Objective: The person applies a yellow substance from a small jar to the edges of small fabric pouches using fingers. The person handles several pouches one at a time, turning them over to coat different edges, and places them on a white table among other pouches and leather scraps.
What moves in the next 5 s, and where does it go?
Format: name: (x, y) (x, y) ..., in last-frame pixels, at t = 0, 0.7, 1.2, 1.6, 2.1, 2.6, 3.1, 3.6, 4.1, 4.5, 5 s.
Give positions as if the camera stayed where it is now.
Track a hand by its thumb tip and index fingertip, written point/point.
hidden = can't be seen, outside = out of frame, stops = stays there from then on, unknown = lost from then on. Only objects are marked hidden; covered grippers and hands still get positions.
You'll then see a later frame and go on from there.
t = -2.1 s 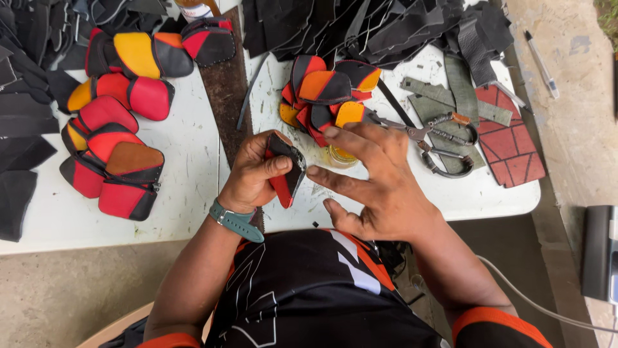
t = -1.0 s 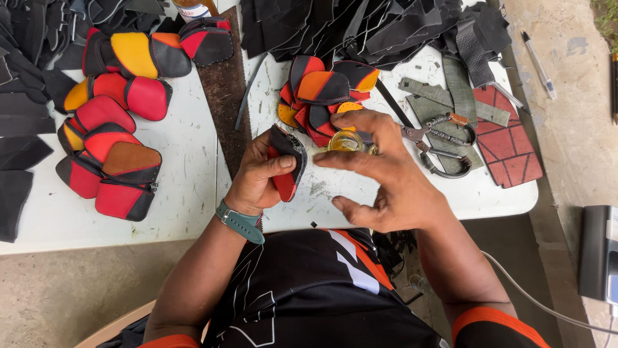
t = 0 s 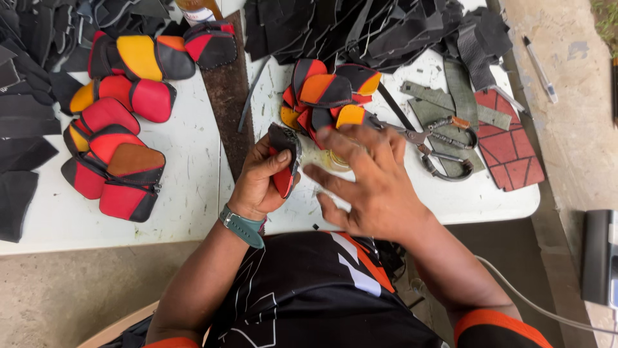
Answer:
red and black leather pouch: (285, 160) (281, 150) (280, 152) (296, 157) (291, 155) (287, 153) (283, 143) (279, 148) (276, 141) (279, 148) (284, 148)
left hand: (285, 151)/(286, 138) (279, 151)/(281, 134) (280, 160)/(280, 140) (295, 162)/(299, 138) (289, 159)/(297, 136) (284, 156)/(290, 138) (277, 150)/(282, 130) (276, 154)/(280, 134) (273, 147)/(277, 131) (277, 152)/(280, 129) (282, 150)/(288, 131)
right hand: (322, 194)/(302, 160) (359, 182)/(343, 149) (376, 172)/(353, 151) (355, 220)/(330, 177) (333, 215)/(303, 181) (336, 200)/(312, 183) (361, 169)/(349, 156) (365, 174)/(339, 159) (359, 177)/(337, 157) (376, 193)/(356, 168) (328, 198)/(314, 146)

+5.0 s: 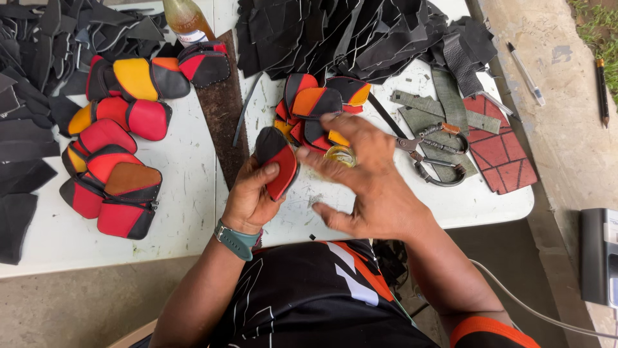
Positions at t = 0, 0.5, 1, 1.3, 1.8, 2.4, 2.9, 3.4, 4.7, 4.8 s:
red and black leather pouch: (277, 162) (268, 147) (272, 152) (271, 148) (270, 156) (268, 156) (269, 152) (268, 149) stops
left hand: (275, 165)/(280, 146) (256, 148)/(264, 136) (266, 152)/(265, 137) (266, 150)/(267, 141) (265, 155)/(268, 140) (260, 152)/(264, 140) stops
right hand: (317, 210)/(300, 160) (349, 183)/(345, 161) (342, 191)/(336, 166) (314, 204)/(285, 170) (321, 181)/(289, 155) (338, 180)/(325, 151) (338, 189)/(336, 171) (311, 193)/(281, 161) (307, 203)/(272, 182) (308, 201)/(270, 180)

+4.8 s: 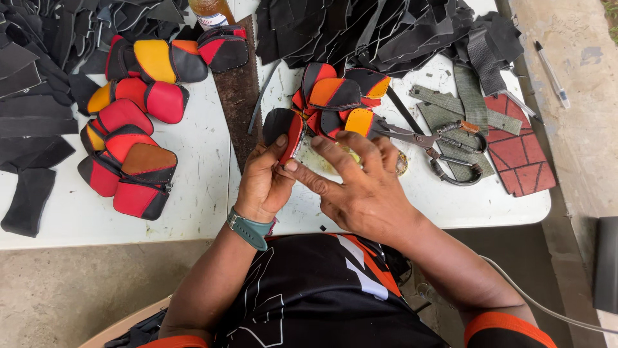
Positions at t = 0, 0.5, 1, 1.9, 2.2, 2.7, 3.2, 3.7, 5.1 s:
red and black leather pouch: (284, 136) (297, 161) (292, 181) (286, 187) (310, 197) (329, 212) (315, 196) (304, 180) (285, 152)
left hand: (280, 139)/(285, 132) (291, 155)/(299, 141) (289, 165)/(299, 152) (278, 196)/(274, 195) (297, 206)/(296, 212) (319, 226)/(320, 230) (309, 209)/(309, 211) (299, 190)/(298, 193) (284, 165)/(292, 167)
right hand: (328, 192)/(293, 168) (344, 190)/(314, 157) (337, 197)/(305, 174) (376, 181)/(351, 159) (384, 193)/(367, 168) (377, 194)/(345, 170) (376, 186)/(361, 165) (363, 204)/(340, 160) (355, 194)/(336, 142)

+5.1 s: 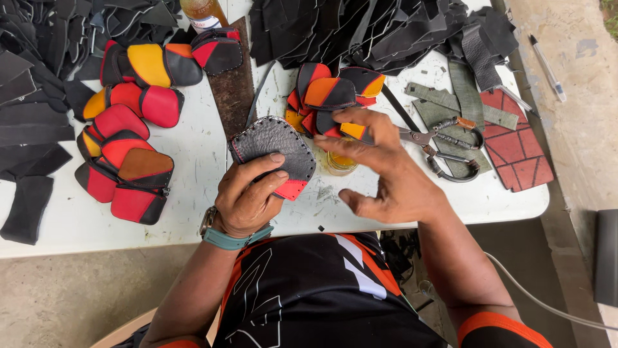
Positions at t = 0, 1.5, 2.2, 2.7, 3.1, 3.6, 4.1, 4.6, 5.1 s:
red and black leather pouch: (274, 158) (261, 152) (279, 163) (271, 156) (264, 143) (260, 142) (274, 157) (285, 132) (305, 185)
left hand: (274, 170)/(281, 172) (261, 166)/(270, 168) (279, 175)/(285, 179) (278, 168)/(277, 173) (272, 158)/(273, 158) (258, 163)/(270, 152) (265, 162)/(261, 160) (290, 148)/(292, 146) (304, 178)/(301, 173)
right hand: (346, 198)/(324, 146) (365, 187)/(344, 157) (365, 210)/(337, 167) (349, 209)/(315, 168) (334, 213)/(299, 180) (356, 192)/(341, 163) (372, 182)/(347, 161) (349, 241)/(319, 174) (374, 204)/(352, 172)

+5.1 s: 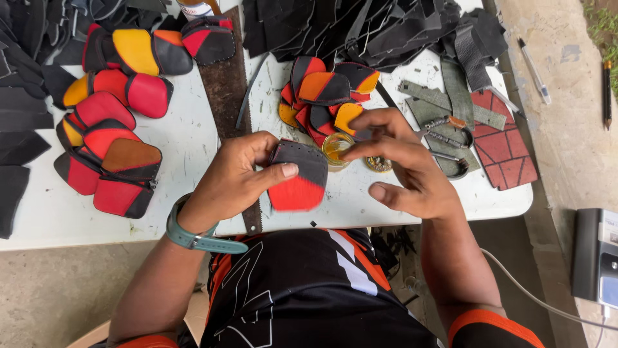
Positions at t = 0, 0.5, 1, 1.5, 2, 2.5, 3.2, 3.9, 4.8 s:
red and black leather pouch: (296, 176) (298, 191) (297, 182) (292, 166) (276, 158) (276, 154) (299, 161) (280, 145) (270, 135)
left hand: (296, 169)/(292, 163) (302, 185)/(302, 177) (298, 173)/(298, 164) (287, 157)/(275, 156) (267, 158)/(269, 137) (271, 157)/(268, 142) (294, 161)/(292, 144) (276, 146)/(265, 139) (268, 138)/(257, 123)
right hand: (368, 197)/(346, 164) (343, 185)/(317, 157) (352, 186)/(330, 162) (349, 190)/(328, 151) (351, 171)/(342, 149) (353, 173)/(331, 154) (351, 174)/(329, 143) (352, 176)/(320, 144) (342, 186)/(312, 153)

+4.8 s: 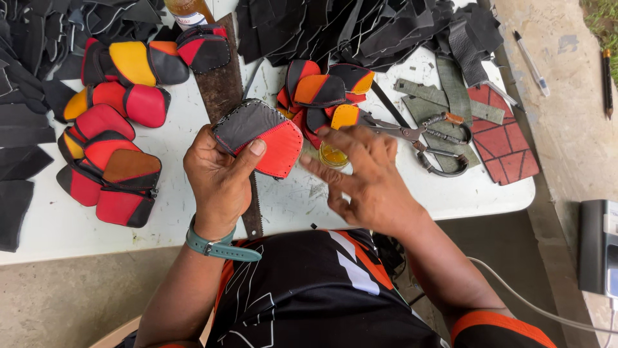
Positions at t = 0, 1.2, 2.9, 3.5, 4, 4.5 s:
red and black leather pouch: (260, 138) (248, 127) hidden hidden (193, 58) (193, 58)
left hand: (258, 142)/(247, 128) (250, 131)/(242, 117) unknown
right hand: (337, 186)/(303, 155) (328, 184)/(292, 165) (469, 313)/(479, 203) (422, 323)/(436, 198) (347, 177)/(375, 117) (352, 180)/(326, 161)

